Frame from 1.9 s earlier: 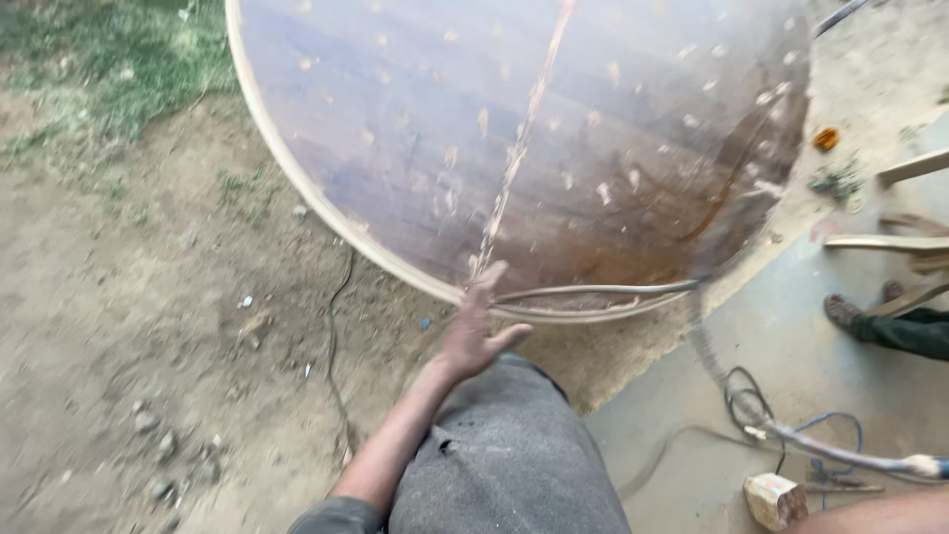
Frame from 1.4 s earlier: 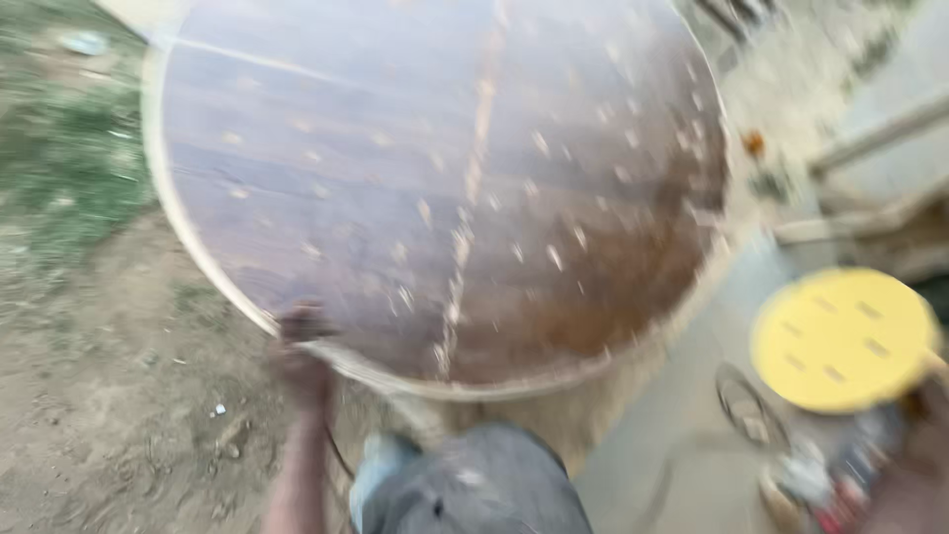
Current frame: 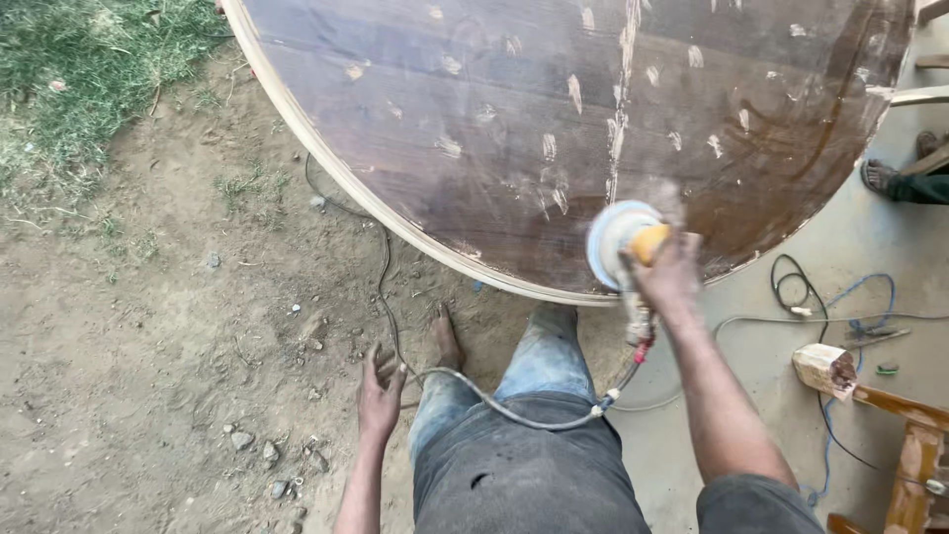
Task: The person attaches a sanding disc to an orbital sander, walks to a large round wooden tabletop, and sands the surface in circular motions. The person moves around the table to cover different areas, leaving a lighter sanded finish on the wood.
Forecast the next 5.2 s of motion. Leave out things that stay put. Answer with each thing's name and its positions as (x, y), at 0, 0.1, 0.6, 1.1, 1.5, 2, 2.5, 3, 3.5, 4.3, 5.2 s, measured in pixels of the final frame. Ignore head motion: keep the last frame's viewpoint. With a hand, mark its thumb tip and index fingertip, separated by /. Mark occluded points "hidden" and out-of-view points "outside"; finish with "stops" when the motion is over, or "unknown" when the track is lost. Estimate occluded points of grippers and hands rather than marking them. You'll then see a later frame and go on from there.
yellow orbital sander with disc: (635, 249) (672, 241) (559, 233) (671, 203) (676, 242) (663, 235) (627, 252) (630, 252) (620, 236) (518, 161) (616, 196)
grey air hose: (504, 411) (512, 397) (511, 411) (558, 369) (602, 386) (616, 394) (567, 406) (521, 392) (543, 393) (502, 390) (547, 367)
left hand: (407, 361)/(377, 331) (407, 375)/(380, 346) (403, 341)/(380, 311) (447, 360)/(419, 334) (456, 436)/(420, 430) (481, 432)/(442, 425) (463, 441)/(425, 430) (366, 420)/(340, 412) (418, 347)/(391, 327) (483, 432)/(451, 426) (532, 357)/(495, 318)
right hand: (616, 248)/(670, 202) (649, 235)/(715, 198) (546, 253)/(579, 192) (647, 215)/(703, 165) (661, 267)/(672, 210) (653, 256)/(658, 201) (631, 265)/(640, 216) (613, 266)/(657, 213) (608, 252)/(650, 203) (508, 184)/(503, 120) (600, 212)/(643, 156)

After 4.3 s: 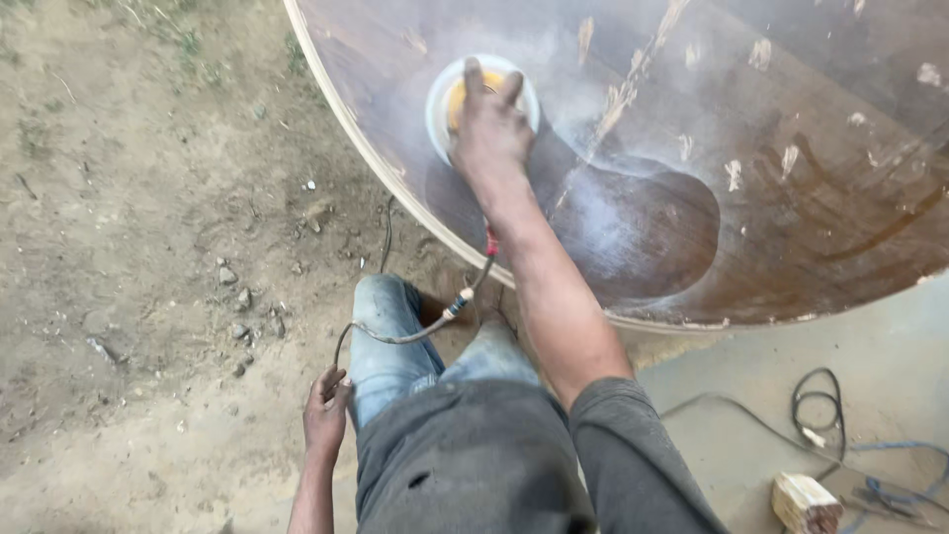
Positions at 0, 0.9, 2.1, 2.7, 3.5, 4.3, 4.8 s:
yellow orbital sander with disc: (479, 110) (578, 195) (598, 248) (438, 167) (549, 243) (540, 286) (383, 103)
grey air hose: (397, 340) (442, 338) (408, 292) (420, 311) (439, 344) hidden hidden
left hand: (353, 365)/(334, 347) (432, 322)/(422, 269) (195, 229)/(201, 209) (398, 224)/(409, 139) (536, 322)/(572, 237) (547, 380)/(541, 270) (377, 161)/(342, 94)
right hand: (461, 131)/(475, 56) (554, 205)/(624, 163) (574, 233)/(665, 224) (414, 190)/(460, 148) (540, 272)/(582, 256) (540, 327)/(570, 296) (360, 172)/(379, 134)

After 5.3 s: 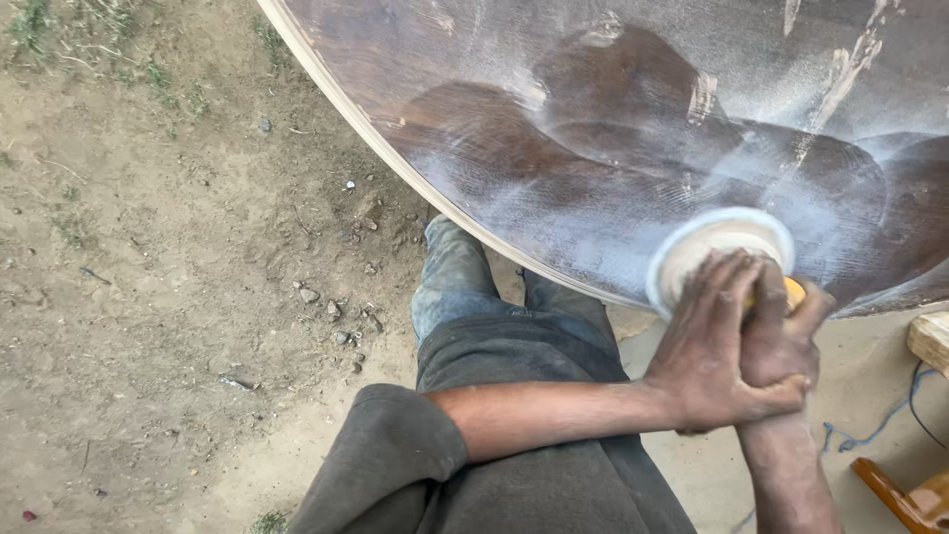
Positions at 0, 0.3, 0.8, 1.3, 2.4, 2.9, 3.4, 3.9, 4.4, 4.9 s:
yellow orbital sander with disc: (727, 271) (631, 243) (475, 107) (735, 254) (773, 253) (544, 86) (738, 233) (487, 115) (732, 282) (640, 180)
grey air hose: hidden (617, 419) (637, 427) (656, 434) (685, 417) (661, 405) (638, 393) (589, 334) (558, 404) (567, 399)
left hand: (795, 393)/(746, 262) (694, 363)/(639, 231) (526, 206)/(428, 89) (812, 374)/(769, 229) (849, 346)/(817, 216) (573, 154)/(515, 33) (799, 324)/(797, 187) (507, 180)/(513, 56) (770, 369)/(822, 279) (673, 245)/(725, 160)
right hand: (726, 298)/(715, 262) (628, 275)/(646, 232) (506, 207)/(528, 159) (745, 271)/(769, 230) (740, 299)/(823, 226) (551, 167)/(539, 94) (691, 297)/(776, 229) (468, 179)/(513, 133) (675, 315)/(749, 302) (578, 239)/(640, 218)

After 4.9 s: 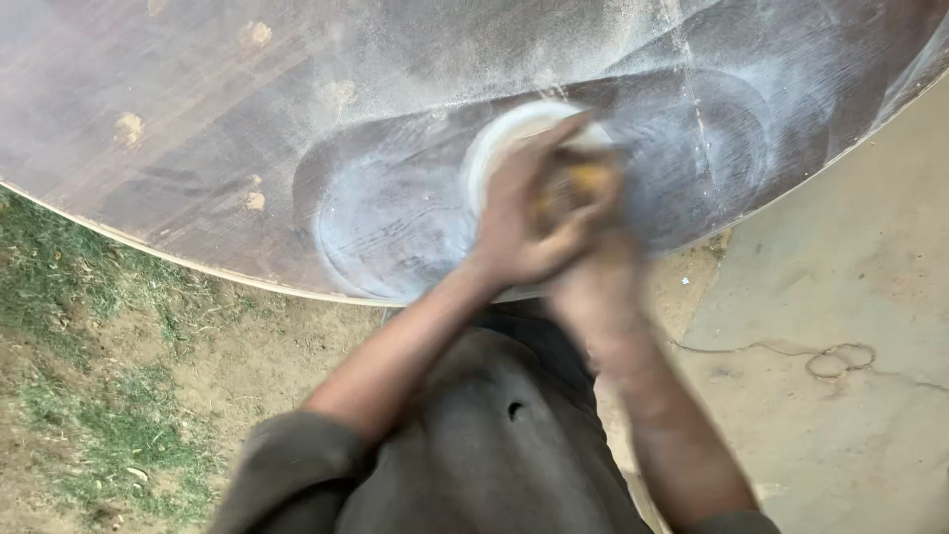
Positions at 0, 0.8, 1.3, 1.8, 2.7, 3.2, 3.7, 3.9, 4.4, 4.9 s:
yellow orbital sander with disc: (549, 172) (679, 178) (669, 201) (545, 250) (743, 198) (540, 265) (788, 213) (739, 248) (551, 274) (633, 250)
grey air hose: (643, 372) (650, 358) (636, 367) (634, 306) (684, 364) (628, 312) (756, 357) (737, 392) (693, 286) hidden
left hand: (602, 216)/(588, 121) (743, 228)/(753, 116) (733, 253)/(736, 162) (575, 293)/(563, 215) (785, 262)/(796, 169) (563, 317)/(553, 245) (894, 280)/(891, 185) (822, 310)/(806, 229) (576, 314)/(555, 241) (668, 289)/(640, 222)
right hand: (550, 239)/(586, 186) (630, 235)/(677, 191) (627, 269)/(669, 233) (538, 296)/(570, 251) (687, 241)/(754, 203) (531, 310)/(581, 264) (769, 271)/(822, 217) (736, 308)/(784, 248) (566, 308)/(576, 250) (640, 292)/(659, 230)

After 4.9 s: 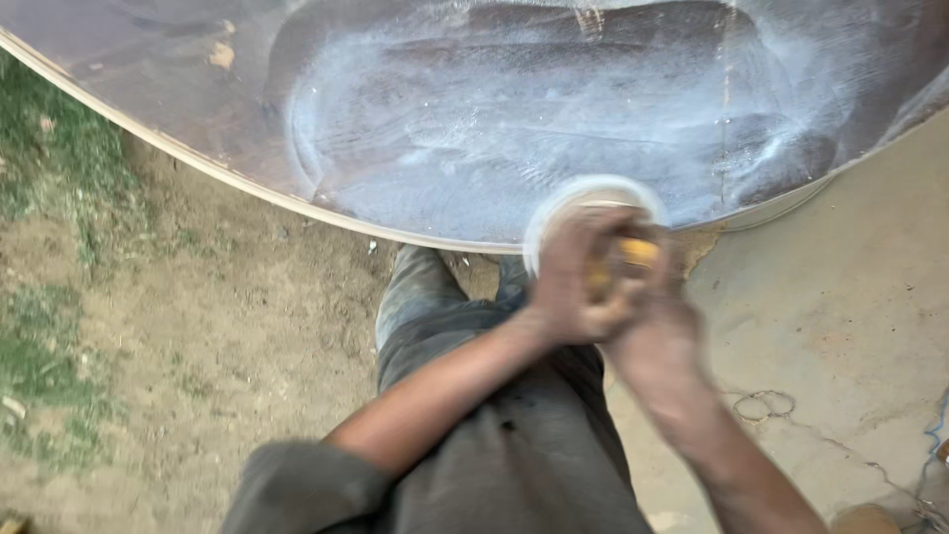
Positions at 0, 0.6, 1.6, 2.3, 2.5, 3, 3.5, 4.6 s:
yellow orbital sander with disc: (605, 240) (651, 249) (611, 242) (402, 176) (513, 219) (206, 116) (413, 211) (240, 106)
left hand: (634, 282)/(619, 209) (695, 296)/(672, 228) (658, 293)/(654, 223) (414, 203)/(403, 141) (547, 246)/(544, 179) (188, 126)/(199, 75) (425, 226)/(436, 168) (210, 85)/(213, 37)
right hand: (603, 287)/(634, 226) (667, 316)/(678, 247) (620, 305)/(640, 234) (453, 240)/(430, 171) (536, 276)/(539, 190) (287, 181)/(226, 93) (453, 265)/(432, 177) (326, 167)/(262, 64)

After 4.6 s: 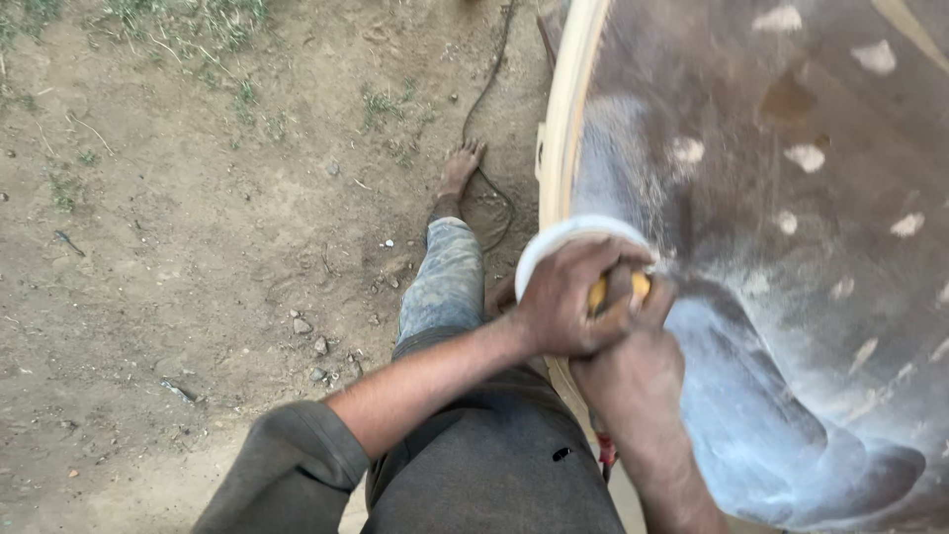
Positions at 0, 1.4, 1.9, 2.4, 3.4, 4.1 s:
yellow orbital sander with disc: (596, 277) (630, 55) (602, 291) outside (652, 121) (631, 122)
grey air hose: hidden (591, 355) (591, 327) (591, 297) (592, 333) hidden
left hand: (644, 309)/(645, 261) (738, 57)/(733, 21) (647, 322)/(655, 281) outside (714, 138)/(717, 116) (698, 138)/(714, 116)
right hand: (583, 332)/(626, 267) (606, 148)/(695, 68) (569, 341)/(627, 287) (620, 67)/outside (609, 179)/(696, 108) (578, 187)/(673, 127)

